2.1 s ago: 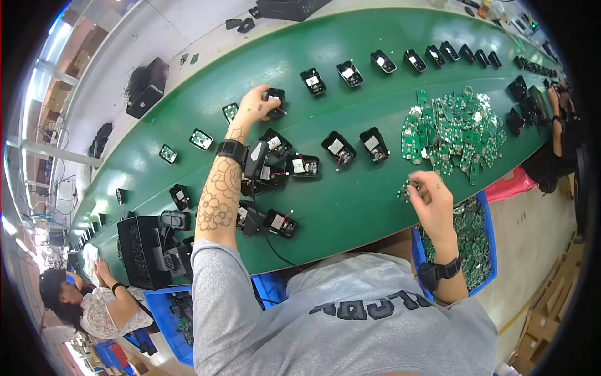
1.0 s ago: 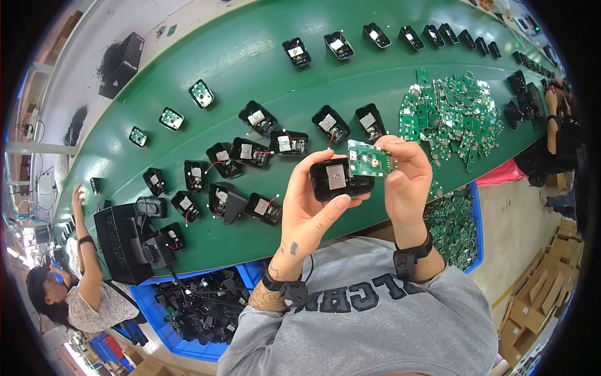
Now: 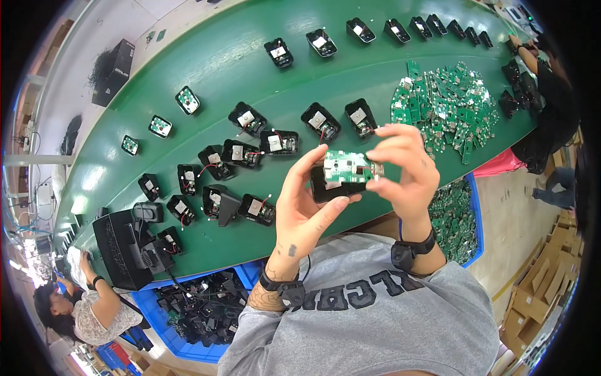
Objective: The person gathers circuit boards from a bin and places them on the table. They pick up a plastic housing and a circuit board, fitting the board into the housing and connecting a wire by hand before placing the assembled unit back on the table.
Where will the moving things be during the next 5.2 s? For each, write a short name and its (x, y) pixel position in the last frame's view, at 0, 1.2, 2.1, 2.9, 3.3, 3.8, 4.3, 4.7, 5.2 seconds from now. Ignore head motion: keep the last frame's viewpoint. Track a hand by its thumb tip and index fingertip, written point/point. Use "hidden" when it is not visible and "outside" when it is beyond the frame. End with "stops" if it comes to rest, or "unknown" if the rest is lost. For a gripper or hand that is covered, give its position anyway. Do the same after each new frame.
black plastic housing: (338, 181) (349, 173) (346, 171) (352, 174) (353, 174) (357, 172) (346, 163) (351, 166) (345, 172)
left hand: (348, 201)/(323, 146) (351, 183)/(329, 137) (360, 191)/(321, 129) (364, 194)/(339, 141) (352, 186)/(339, 141) (356, 183)/(344, 144) (348, 171)/(337, 139) (349, 181)/(331, 143) (350, 176)/(338, 135)
right hand: (364, 186)/(373, 154) (370, 190)/(374, 170) (353, 158)/(343, 136) (363, 156)/(365, 148) (358, 168)/(347, 136) (352, 178)/(342, 136) (343, 166)/(336, 128) (354, 176)/(348, 162) (356, 171)/(353, 157)

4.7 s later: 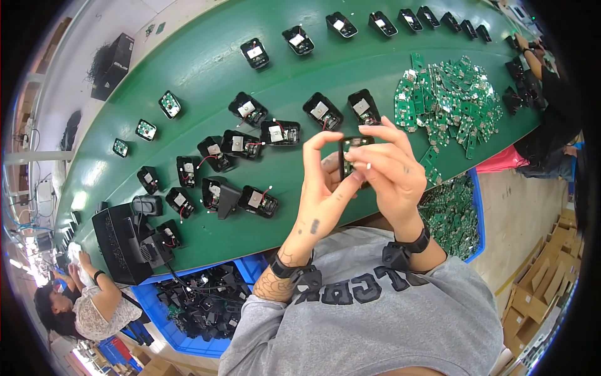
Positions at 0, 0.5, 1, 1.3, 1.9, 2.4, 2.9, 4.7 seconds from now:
black plastic housing: (355, 158) (348, 165) (336, 168) (335, 172) (329, 166) (322, 161) (330, 180) (179, 98)
green circuit board: (355, 152) (348, 162) (334, 165) (335, 172) (336, 169) (332, 175) (329, 180) (178, 97)
black plastic housing: (254, 54) (254, 54) (254, 54) (254, 54) (254, 54) (254, 54) (254, 54) (229, 63)
left hand: (353, 173)/(335, 134) (354, 167)/(342, 126) (349, 176)/(329, 132) (337, 177)/(318, 148) (335, 175)/(330, 143) (334, 176)/(333, 144) (327, 181)/(333, 160) (234, 55)/(231, 50)
right hand: (358, 168)/(352, 153) (361, 163)/(358, 148) (361, 168)/(355, 162) (362, 163)/(359, 160) (351, 170)/(355, 168) (355, 163)/(354, 158) (356, 187)/(355, 181) (475, 141)/(468, 133)

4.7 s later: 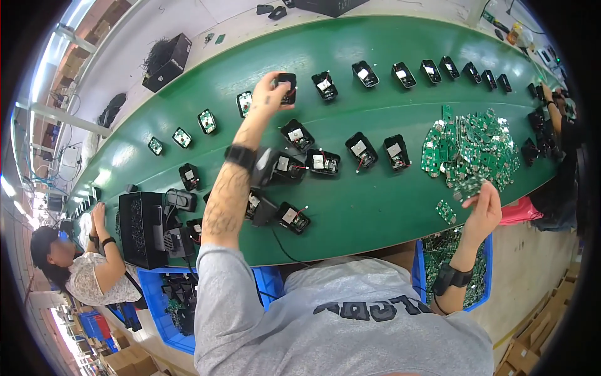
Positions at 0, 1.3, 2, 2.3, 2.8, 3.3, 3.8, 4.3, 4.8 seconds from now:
black plastic housing: (285, 88) (355, 193) (359, 194) (368, 192) (376, 189) (379, 191) (372, 187) (378, 183) (371, 192)
green circuit board: (469, 188) (373, 202) (368, 203) (371, 193) (379, 190) (380, 193) (372, 191) (376, 185) (368, 195)
left hand: (289, 82)/(287, 77) (356, 195)/(359, 160) (367, 226)/(354, 154) (385, 219)/(364, 157) (382, 206)/(363, 154) (380, 207)/(365, 158) (378, 202)/(361, 165) (374, 203)/(362, 176) (367, 201)/(365, 177)
right hand: (488, 189)/(483, 180) (384, 180)/(378, 171) (375, 186)/(370, 175) (385, 177)/(383, 170) (377, 188)/(371, 159) (377, 191)/(372, 160) (376, 195)/(375, 161) (390, 191)/(388, 182) (394, 197)/(387, 199)

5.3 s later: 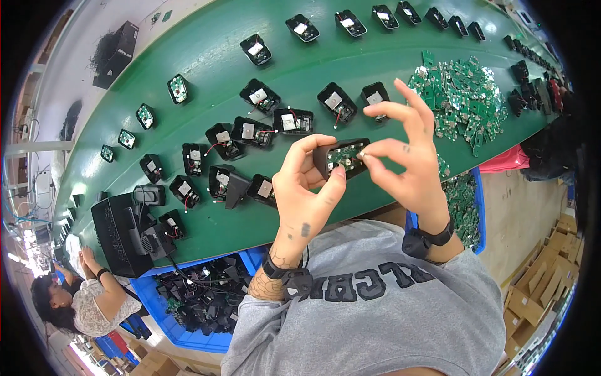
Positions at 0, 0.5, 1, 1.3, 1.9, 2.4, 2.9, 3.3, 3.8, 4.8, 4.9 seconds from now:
black plastic housing: (342, 159) (342, 164) (345, 164) (348, 164) (349, 162) (346, 163) (350, 159) (353, 192) (351, 166) (358, 165) (359, 166)
green circuit board: (346, 159) (353, 163) (355, 165) (359, 164) (361, 163) (359, 164) (355, 180) (353, 192) (360, 165) hidden hidden
left hand: (341, 169)/(328, 139) (346, 176)/(337, 145) (351, 176)/(334, 143) (354, 180)/(337, 145) (354, 176)/(337, 142) (354, 179)/(336, 145) (356, 176)/(344, 147) (337, 182)/(351, 176) (354, 176)/(345, 145) (355, 177)/(350, 145) (357, 179)/(355, 148)
right hand: (372, 168)/(371, 166) (372, 175)/(373, 172) (367, 175)/(372, 176) (369, 178)/(376, 179) (372, 174)/(378, 176) (372, 176)/(375, 175) (373, 166)/(371, 161) (376, 196)/(364, 189) (373, 179)/(375, 171) (374, 170)/(383, 139) (376, 169)/(387, 132)

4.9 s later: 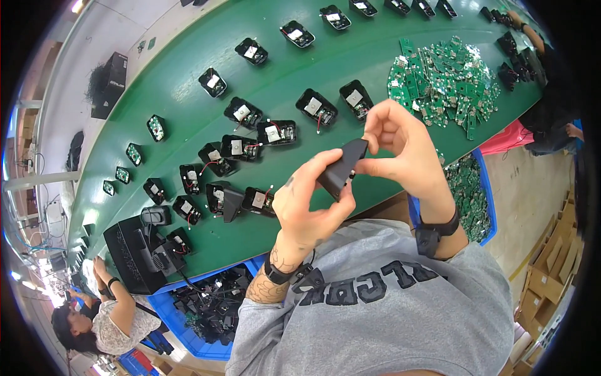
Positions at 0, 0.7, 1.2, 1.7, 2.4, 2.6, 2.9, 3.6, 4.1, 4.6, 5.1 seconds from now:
black plastic housing: (342, 167) (154, 112) (155, 124) stops
green circuit board: hidden (154, 110) (153, 125) stops
black plastic housing: (212, 83) (212, 83) (198, 82) (105, 124) (321, 165) (317, 166) (326, 163) (340, 163) (343, 170) (336, 170) (320, 165)
green circuit board: (440, 158) (430, 150) (429, 140) (401, 151) (351, 164) (338, 168) (332, 170) (335, 164) (341, 168) (334, 167) (319, 162)
left hand: (341, 180)/(332, 150) (147, 121)/(144, 107) (203, 83)/(198, 84) (203, 83)/(199, 70) (334, 162)/(318, 127) (332, 165)/(317, 127) (334, 192)/(313, 124) (354, 183)/(315, 120) (349, 178)/(327, 135) (344, 176)/(332, 145) (335, 168)/(309, 141)
right hand: (359, 168)/(364, 129) (434, 161)/(439, 139) (427, 148)/(427, 127) (409, 131)/(398, 120) (352, 128)/(341, 128) (341, 137)/(332, 131) (340, 149)/(332, 134) (341, 142)/(337, 118) (338, 169)/(325, 135) (337, 174)/(320, 140) (330, 162)/(314, 134)

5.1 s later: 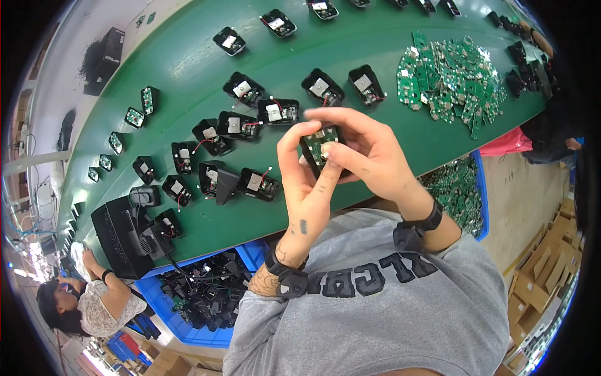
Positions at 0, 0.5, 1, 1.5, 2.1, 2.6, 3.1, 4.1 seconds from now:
black plastic housing: (324, 151) (328, 144) (336, 155) (327, 149) (329, 150) (333, 153) (334, 154) (338, 144)
green circuit board: (323, 149) (327, 143) (334, 152) (333, 152) (337, 152) (346, 154) (347, 150) (348, 143)
left hand: (340, 157)/(314, 125) (341, 149)/(316, 109) (334, 165)/(319, 120) (331, 164)/(315, 136) (334, 164)/(317, 136) (338, 168)/(325, 141) (346, 168)/(331, 140) (345, 159)/(327, 123)
right hand: (335, 149)/(319, 118) (342, 147)/(341, 140) (353, 148)/(347, 149) (355, 154)/(356, 151) (359, 157)/(361, 154) (364, 160)/(365, 158) (361, 157)/(364, 155) (360, 148)/(364, 134)

